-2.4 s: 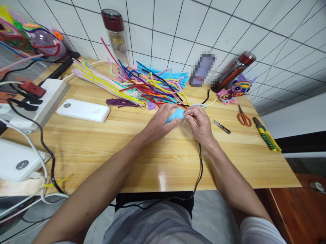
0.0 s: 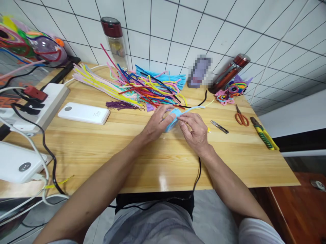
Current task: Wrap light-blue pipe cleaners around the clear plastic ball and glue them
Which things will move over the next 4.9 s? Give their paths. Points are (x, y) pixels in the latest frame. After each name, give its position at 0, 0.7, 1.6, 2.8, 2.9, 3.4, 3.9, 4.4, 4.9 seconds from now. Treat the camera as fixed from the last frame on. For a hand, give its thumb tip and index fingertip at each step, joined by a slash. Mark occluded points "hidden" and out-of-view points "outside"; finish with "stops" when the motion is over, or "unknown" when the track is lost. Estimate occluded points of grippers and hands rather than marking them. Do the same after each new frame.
left hand: (174, 115)/(174, 109) (174, 118)/(170, 101) (178, 119)/(172, 107) (177, 129)/(180, 111) (177, 130)/(180, 112) (177, 130)/(180, 112) (178, 127)/(180, 113) (180, 127)/(178, 113) (180, 125)/(178, 113)
right hand: (180, 122)/(175, 119) (181, 120)/(184, 114) (173, 130)/(181, 106) (183, 122)/(182, 113) (183, 122)/(183, 117) (181, 121)/(183, 118) stops

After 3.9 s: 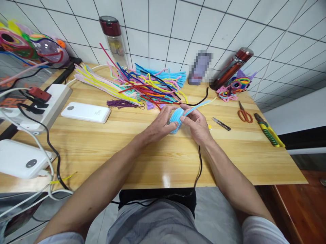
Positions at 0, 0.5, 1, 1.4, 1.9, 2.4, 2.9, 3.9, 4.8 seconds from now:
clear plastic ball wrapped with light-blue pipe cleaners: (177, 119) (176, 120) (175, 120) (175, 120) (175, 121) (175, 121) (175, 121) (167, 120) (162, 121)
left hand: (178, 124)/(180, 110) (180, 125)/(179, 110) (180, 122)/(178, 111) (181, 122)/(177, 112) (180, 122)/(177, 112) (179, 125)/(178, 112) (176, 125)/(176, 111) (168, 125)/(166, 109) (164, 126)/(163, 109)
right hand: (180, 117)/(183, 116) (180, 116)/(183, 115) (180, 116)/(183, 113) (179, 116)/(183, 115) (180, 116)/(182, 114) (180, 115)/(182, 113) (224, 126)/(226, 126) unknown

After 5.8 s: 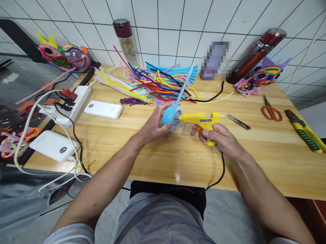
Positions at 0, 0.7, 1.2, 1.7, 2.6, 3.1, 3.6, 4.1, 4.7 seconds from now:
yellow hot glue gun: (203, 121) (201, 123) (201, 123) (200, 124) (199, 125) (201, 125) (201, 123) (202, 123) (212, 116)
right hand: (201, 130)/(201, 137) (197, 132)/(202, 140) (198, 131)/(204, 143) (197, 132)/(202, 141) (196, 134)/(202, 142) (197, 133)/(199, 139) (198, 132)/(201, 139) (197, 132)/(200, 138) (211, 122)/(206, 125)

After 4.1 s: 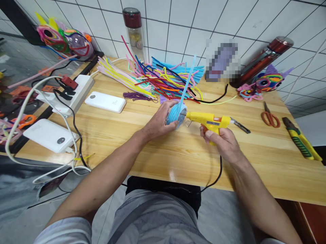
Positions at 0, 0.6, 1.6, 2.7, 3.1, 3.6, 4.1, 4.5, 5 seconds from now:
yellow hot glue gun: (210, 123) (221, 116) hidden (222, 128) stops
right hand: (202, 131)/(204, 137) (217, 122)/(211, 125) (192, 112)/(194, 107) (183, 105)/(190, 108) (182, 106)/(188, 108) stops

